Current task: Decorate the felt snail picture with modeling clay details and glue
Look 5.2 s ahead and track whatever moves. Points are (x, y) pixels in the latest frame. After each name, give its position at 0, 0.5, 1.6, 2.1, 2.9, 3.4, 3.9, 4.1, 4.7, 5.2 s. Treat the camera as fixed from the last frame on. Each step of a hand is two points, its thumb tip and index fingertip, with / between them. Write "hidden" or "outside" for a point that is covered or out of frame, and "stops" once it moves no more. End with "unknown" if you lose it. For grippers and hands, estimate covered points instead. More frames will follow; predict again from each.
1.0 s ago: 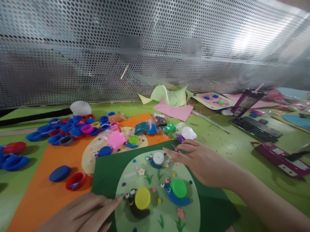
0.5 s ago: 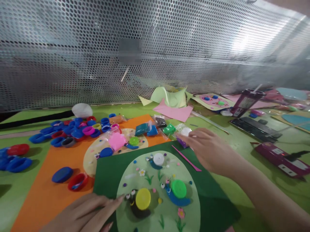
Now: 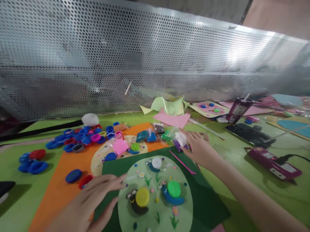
small plastic bag of white clay: (180, 138) (170, 163) (182, 146) (186, 147) (186, 160) (181, 154) (177, 146) (177, 146) (175, 146) (177, 148)
small pinch of white clay: hidden hidden (151, 150) (156, 164) (160, 191) hidden hidden hidden hidden hidden
right hand: (183, 146)/(178, 131) (177, 164)/(165, 148) (187, 150)/(180, 132) (170, 169)/(162, 152) (163, 188)/(160, 177) (174, 163)/(168, 165) (172, 159)/(166, 160) (170, 161)/(168, 165) (180, 164)/(164, 162) (184, 165)/(162, 157)

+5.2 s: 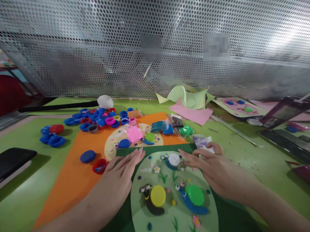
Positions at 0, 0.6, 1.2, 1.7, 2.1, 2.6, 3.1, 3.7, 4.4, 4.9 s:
small plastic bag of white clay: (205, 147) (206, 149) (205, 152) (205, 152) (204, 152) (205, 151) (205, 149) (203, 156) (213, 158) (204, 144)
left hand: (124, 173)/(143, 150) (123, 176)/(140, 150) (122, 177)/(142, 150) (124, 177)/(142, 150) (123, 178)/(142, 151) (121, 176)/(141, 151) (122, 177)/(142, 150) (123, 177)/(141, 151) (120, 160)/(129, 147) (132, 165)/(140, 153)
right hand: (208, 167)/(181, 152) (210, 169)/(183, 151) (213, 170)/(185, 153) (212, 170)/(182, 154) (211, 170)/(184, 152) (214, 167)/(185, 149) (210, 168)/(182, 148) (211, 156)/(190, 140) (218, 148)/(224, 133) (215, 147)/(210, 131)

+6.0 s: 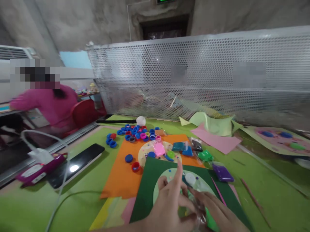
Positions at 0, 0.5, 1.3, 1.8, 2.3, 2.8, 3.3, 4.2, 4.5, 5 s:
small plastic bag of white clay: (200, 214) (205, 205) (270, 204) stops
left hand: (195, 211)/(178, 161) (197, 203)/(167, 158) (190, 191)/(184, 178) (169, 167)/(170, 155) (165, 176)/(168, 167) (164, 174)/(167, 165) (153, 179)/(164, 160) (150, 186)/(158, 157) stops
right hand: (205, 215)/(188, 192) (208, 206)/(196, 187) (209, 217)/(198, 210) (216, 186)/(213, 188) (212, 185)/(203, 185) (214, 189)/(202, 180) (224, 194)/(203, 179) (230, 195)/(208, 176) (231, 194)/(209, 178) (231, 199)/(209, 175)

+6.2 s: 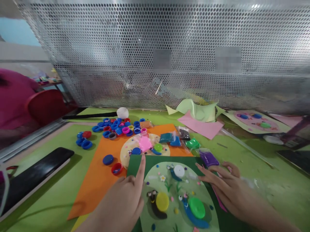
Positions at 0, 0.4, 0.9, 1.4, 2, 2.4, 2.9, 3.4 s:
small plastic bag of white clay: (253, 184) (253, 184) (253, 184) (253, 184) (239, 179) (232, 176) (172, 180) (165, 184)
left hand: (134, 192)/(144, 158) (135, 192)/(145, 158) (134, 192)/(144, 159) (137, 191)/(144, 157) (136, 180)/(143, 153) (141, 162)/(145, 149) (143, 185)/(146, 174) (145, 197)/(142, 179)
right hand: (217, 184)/(197, 168) (217, 184)/(197, 169) (220, 184)/(196, 170) (219, 185)/(194, 169) (214, 172)/(212, 158) (224, 173)/(222, 166) (171, 156)/(175, 159) (177, 161)/(181, 172)

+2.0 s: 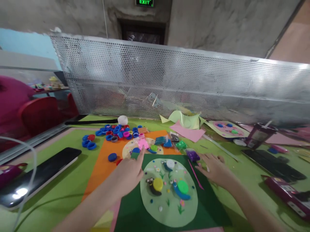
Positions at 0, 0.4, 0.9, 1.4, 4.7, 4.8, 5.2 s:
small plastic bag of white clay: (212, 165) (208, 165) (165, 157) (161, 157) hidden (213, 162) (163, 173)
left hand: (139, 167)/(144, 148) (142, 155)/(145, 146) (146, 165)/(148, 157) (148, 171)/(146, 156) (149, 159)/(150, 158) (150, 161)/(151, 162) (149, 168)/(158, 171)
right hand: (197, 163)/(195, 154) (203, 164)/(202, 159) (165, 143)/(168, 147) (169, 146)/(171, 157) unknown

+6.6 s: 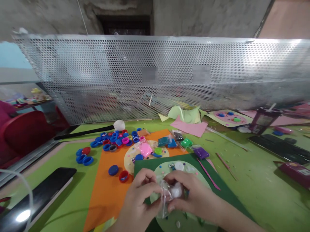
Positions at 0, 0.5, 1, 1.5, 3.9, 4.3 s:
small plastic bag of white clay: (171, 192) (183, 175) (184, 170) (178, 182) (235, 171) (235, 171)
left hand: (164, 192)/(166, 196) (161, 176)/(157, 180) (158, 180)/(150, 180) (162, 184)/(161, 183) (157, 170)/(157, 170) (158, 171)/(163, 165)
right hand: (166, 213)/(165, 187) (178, 186)/(175, 171) (180, 177)/(178, 166) (175, 196)/(170, 175) unknown

